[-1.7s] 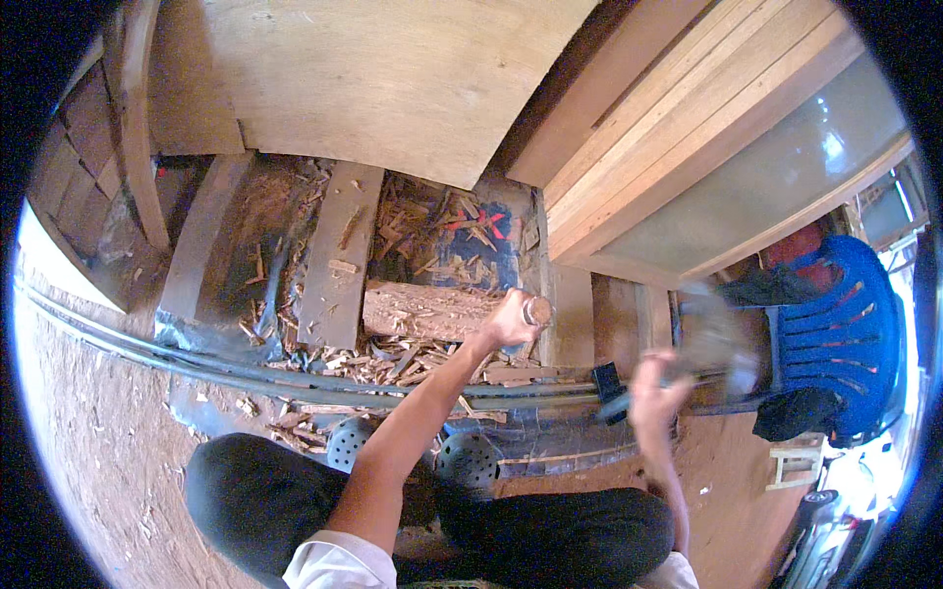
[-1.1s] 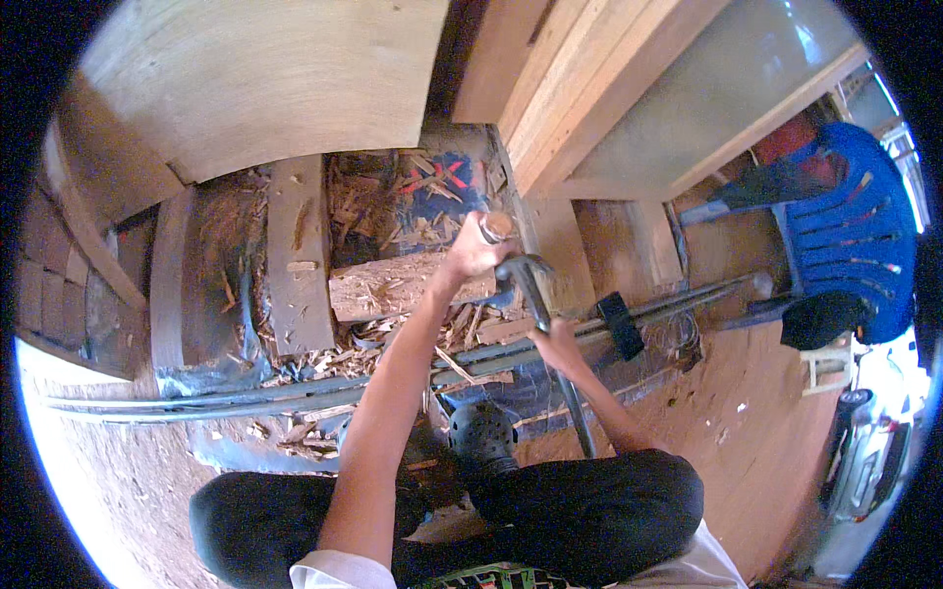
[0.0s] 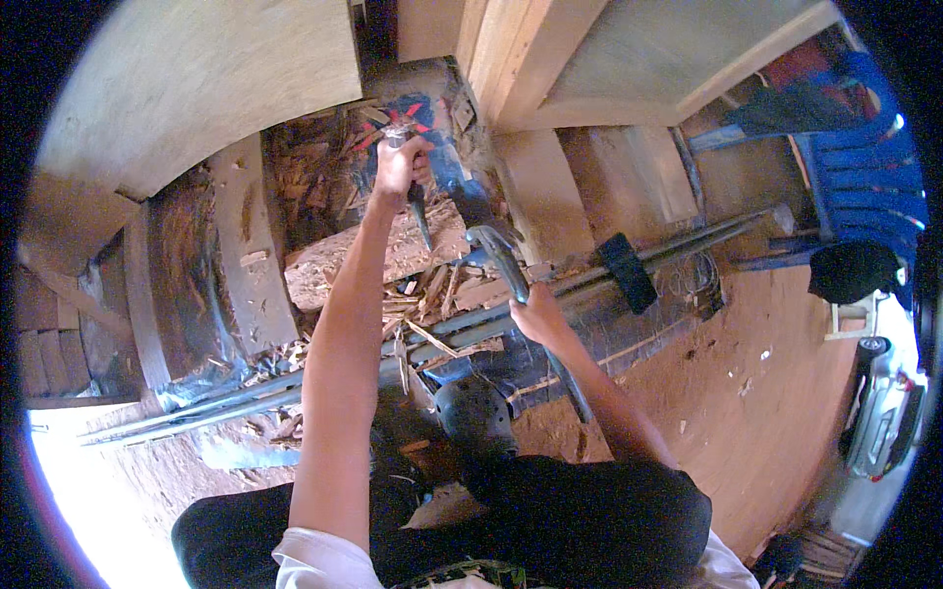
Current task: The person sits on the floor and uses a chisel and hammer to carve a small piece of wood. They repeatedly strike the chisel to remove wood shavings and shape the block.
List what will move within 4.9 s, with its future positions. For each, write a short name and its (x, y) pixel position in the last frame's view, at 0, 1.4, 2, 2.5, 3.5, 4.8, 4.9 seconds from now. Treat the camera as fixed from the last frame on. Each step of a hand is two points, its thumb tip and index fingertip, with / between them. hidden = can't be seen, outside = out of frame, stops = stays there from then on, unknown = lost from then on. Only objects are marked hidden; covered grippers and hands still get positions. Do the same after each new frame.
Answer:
wooden-handled chisel: (410, 184) (373, 226) (371, 284) (395, 207) (422, 207) (463, 211) (466, 210)
metal claw hammer: (525, 299) (513, 300) (514, 300) (515, 297) (546, 292) (618, 256) (728, 227)
left hand: (433, 145)/(419, 149) (366, 195)/(356, 205) (371, 259)/(369, 270) (423, 193)/(398, 193) (449, 200)/(438, 202) (485, 214)/(477, 218) (486, 213)/(477, 220)
right hand: (512, 301)/(527, 297) (498, 302)/(514, 301) (500, 303)/(512, 305) (501, 301)/(512, 301) (525, 299)/(536, 298) (582, 281)/(601, 278) (666, 252)/(688, 253)

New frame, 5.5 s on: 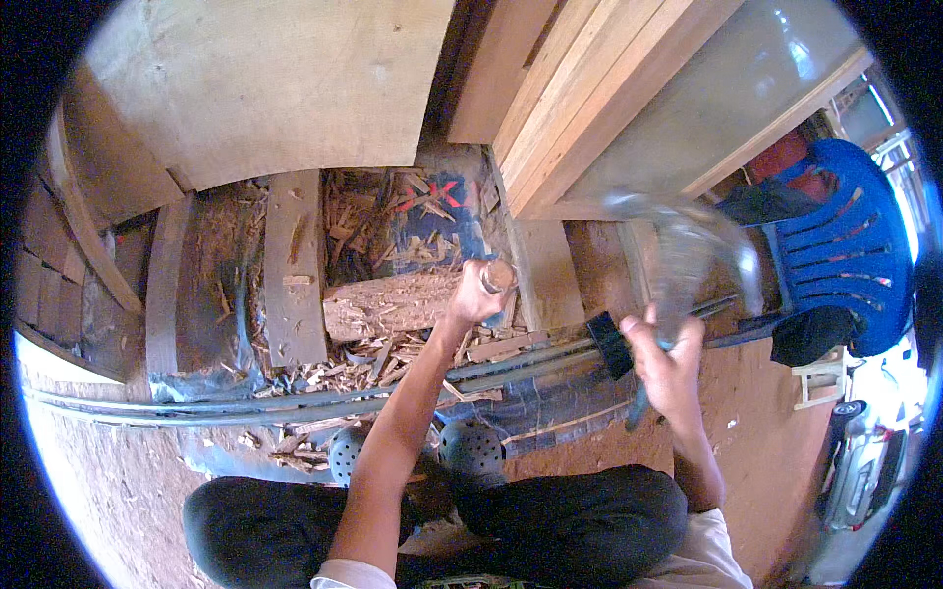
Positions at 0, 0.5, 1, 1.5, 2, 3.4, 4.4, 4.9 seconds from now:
wooden-handled chisel: (495, 280) (485, 273) (473, 254) (440, 261) (442, 282) (452, 273) (499, 292) (502, 287)
metal claw hammer: (670, 306) (575, 352) (519, 364) (515, 370) (514, 371) (517, 385) (581, 351) (583, 346)
left hand: (510, 285)/(500, 290) (508, 282)/(496, 285) (497, 246)/(490, 247) (447, 230)/(437, 237) (454, 266)/(449, 267) (474, 271)/(457, 265) (518, 295)/(513, 286) (509, 297)/(507, 294)
right hand: (626, 324)/(638, 340) (558, 360)/(567, 366) (508, 369)/(521, 367) (503, 373)/(513, 374) (503, 375)/(514, 379) (501, 395)/(504, 403) (574, 346)/(586, 353) (589, 348)/(602, 347)

